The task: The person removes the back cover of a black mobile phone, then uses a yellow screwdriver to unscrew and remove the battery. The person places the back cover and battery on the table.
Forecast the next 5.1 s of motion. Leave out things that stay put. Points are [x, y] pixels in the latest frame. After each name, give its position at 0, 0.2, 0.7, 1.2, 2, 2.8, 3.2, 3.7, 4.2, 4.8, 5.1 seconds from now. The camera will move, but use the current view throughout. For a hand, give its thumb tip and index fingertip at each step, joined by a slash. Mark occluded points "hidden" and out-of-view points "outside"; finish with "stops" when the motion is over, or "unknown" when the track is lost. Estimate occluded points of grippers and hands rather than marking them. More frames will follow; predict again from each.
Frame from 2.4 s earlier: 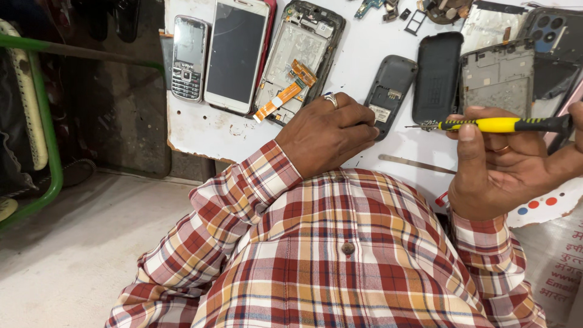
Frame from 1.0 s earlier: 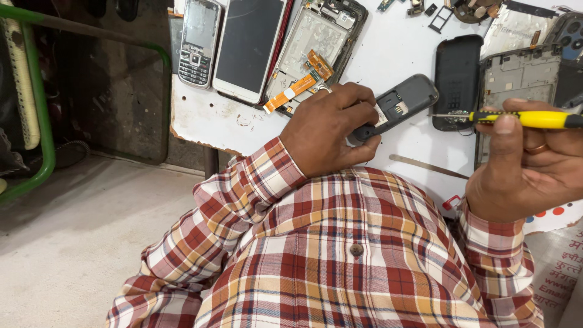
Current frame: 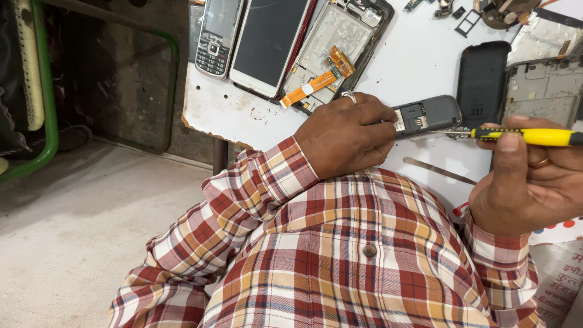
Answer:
yellow and black screwdriver: [530, 137] [520, 135] [512, 135] [506, 143] [474, 171] [518, 167] [523, 169] [522, 171] [517, 167] [516, 167] [498, 174]
left hand: [388, 144]/[389, 134] [388, 144]/[387, 134] [389, 143]/[388, 135] [389, 146]/[391, 135] [385, 153]/[394, 135] [415, 166]/[409, 144] [412, 159]/[414, 150] [411, 159]/[413, 151] [409, 159]/[411, 151] [409, 160]/[412, 151] [407, 158]/[406, 149]
right hand: [511, 137]/[514, 132] [498, 135]/[502, 129] [490, 130]/[507, 129] [484, 149]/[562, 147] [452, 163]/[513, 187] [504, 159]/[533, 156] [502, 164]/[516, 161] [500, 160]/[517, 159] [491, 159]/[509, 159] [491, 157]/[504, 156] [488, 164]/[526, 162]

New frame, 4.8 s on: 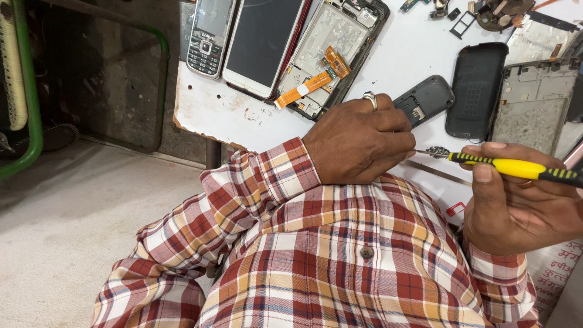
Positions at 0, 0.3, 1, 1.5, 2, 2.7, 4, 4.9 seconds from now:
yellow and black screwdriver: [510, 167] [493, 173] [504, 147] [489, 137] [480, 133] [470, 139] [492, 166] [498, 166]
small black phone with open back: [413, 105] [413, 105] [401, 109] [398, 107] [397, 107] [400, 108] [393, 113] [393, 113]
left hand: [406, 159]/[410, 150] [404, 158]/[403, 148] [388, 143]/[398, 98] [389, 141]/[389, 92] [389, 141]/[388, 91] [389, 144]/[390, 93] [382, 177]/[388, 166] [383, 168]/[383, 159]
right hand: [487, 156]/[499, 155] [483, 163]/[520, 162] [483, 151]/[576, 150] [466, 138]/[547, 139] [461, 134]/[539, 134] [451, 135]/[524, 141] [473, 170]/[562, 147] [480, 163]/[580, 156]

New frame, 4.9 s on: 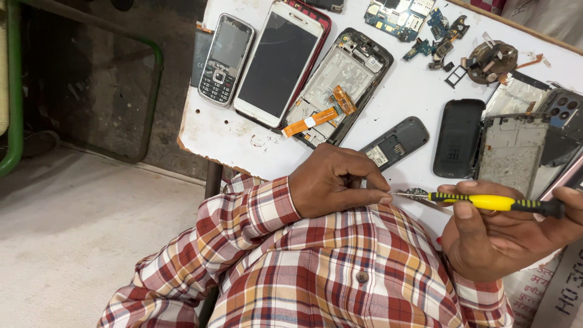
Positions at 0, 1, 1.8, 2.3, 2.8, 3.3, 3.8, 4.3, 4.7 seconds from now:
yellow and black screwdriver: [483, 201] [483, 202] [492, 198] [489, 207] [489, 211] [482, 141] [453, 131] [437, 133] [431, 126]
left hand: [386, 200]/[385, 191] [387, 204]/[388, 197] [393, 200]/[398, 181] [388, 201]/[395, 190] [389, 204]/[393, 188] [379, 181]/[382, 148] [377, 178]/[379, 147] stops
right hand: [467, 198]/[549, 198] [464, 198]/[547, 197] [474, 196]/[566, 193] [468, 200]/[557, 201] [465, 205]/[557, 216] [464, 149]/[540, 145] [436, 135]/[506, 119] [423, 136]/[481, 123] [416, 128]/[473, 110]

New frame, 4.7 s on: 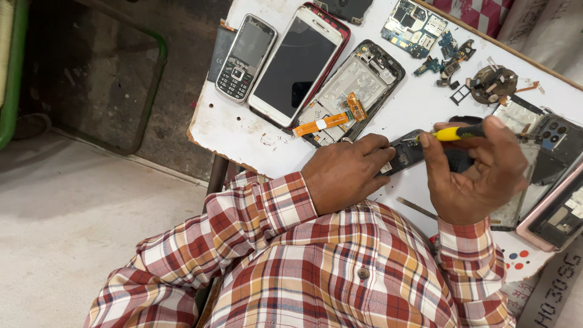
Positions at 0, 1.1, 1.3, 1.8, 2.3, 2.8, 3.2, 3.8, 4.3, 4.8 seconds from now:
yellow and black screwdriver: [447, 134] [439, 149] [442, 145] [445, 152] [443, 148] [433, 148] [436, 146] [455, 142] [435, 147] [515, 154]
small black phone with open back: [398, 155] [396, 160] [396, 159] [400, 157] [394, 159] [386, 166] [387, 164] [401, 155] [397, 158] [407, 160]
left hand: [387, 181]/[389, 153] [388, 184]/[390, 153] [388, 184]/[392, 153] [390, 184]/[391, 153] [396, 179]/[396, 153] [395, 179]/[395, 152] [396, 179]/[395, 152] [399, 182]/[393, 142] [398, 185]/[394, 142] [400, 180]/[394, 153]
right hand: [431, 135]/[491, 121] [412, 146]/[474, 145] [419, 144]/[479, 130] [414, 149]/[484, 146] [412, 150]/[472, 143] [411, 157]/[449, 149] [416, 150]/[461, 145] [433, 146]/[499, 141] [416, 145]/[452, 144] [485, 151]/outside

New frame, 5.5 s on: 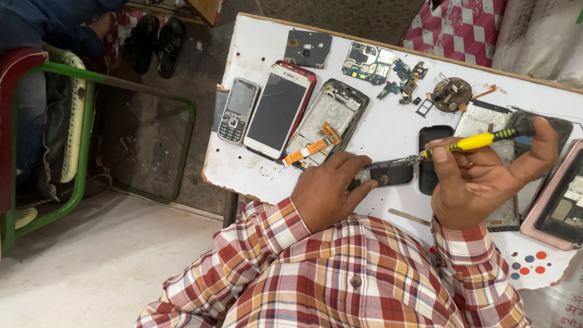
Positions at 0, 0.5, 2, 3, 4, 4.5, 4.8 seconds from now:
yellow and black screwdriver: [470, 143] [446, 149] [436, 153] [432, 154] [446, 149] stops
left hand: [373, 186]/[367, 161] [374, 178]/[371, 170] [382, 174]/[380, 170] [381, 183]/[379, 175] [370, 182]/[365, 177] [376, 186]/[377, 168] [375, 187]/[376, 166]
right hand: [444, 154]/[522, 135] [422, 155]/[492, 132] [413, 160]/[483, 136] [410, 160]/[477, 135] [423, 157]/[493, 130] [430, 158]/[502, 127] [423, 157]/[495, 132]

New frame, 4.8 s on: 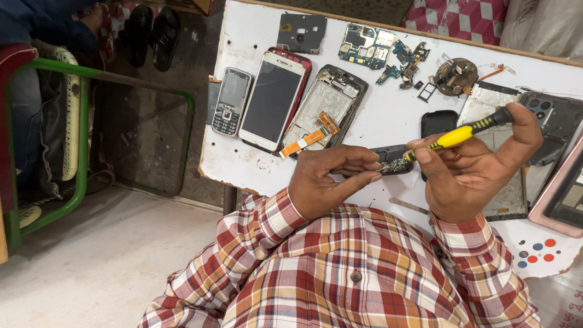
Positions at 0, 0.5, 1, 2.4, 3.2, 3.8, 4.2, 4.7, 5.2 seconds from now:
yellow and black screwdriver: [450, 138] [453, 146] [476, 132] [455, 145] [429, 140] [421, 141] [413, 140] [398, 139] [395, 141]
small black phone with open back: [381, 160] [381, 160] [381, 160] [381, 160] [372, 161] [374, 161] [372, 162] [368, 163] [358, 166]
left hand: [373, 178]/[374, 156] [378, 174]/[376, 156] [371, 167]/[371, 151] [376, 170]/[377, 144] [375, 180]/[373, 149] [374, 179]/[373, 149] [373, 178]/[372, 148] [373, 179]/[371, 151] [369, 178]/[368, 155]
right hand: [423, 145]/[500, 117] [432, 152]/[519, 126] [449, 144]/[538, 122] [432, 146]/[519, 128] [414, 145]/[474, 131] [407, 146]/[461, 127] [398, 146]/[443, 123] [388, 146]/[420, 127] [388, 148]/[417, 136]

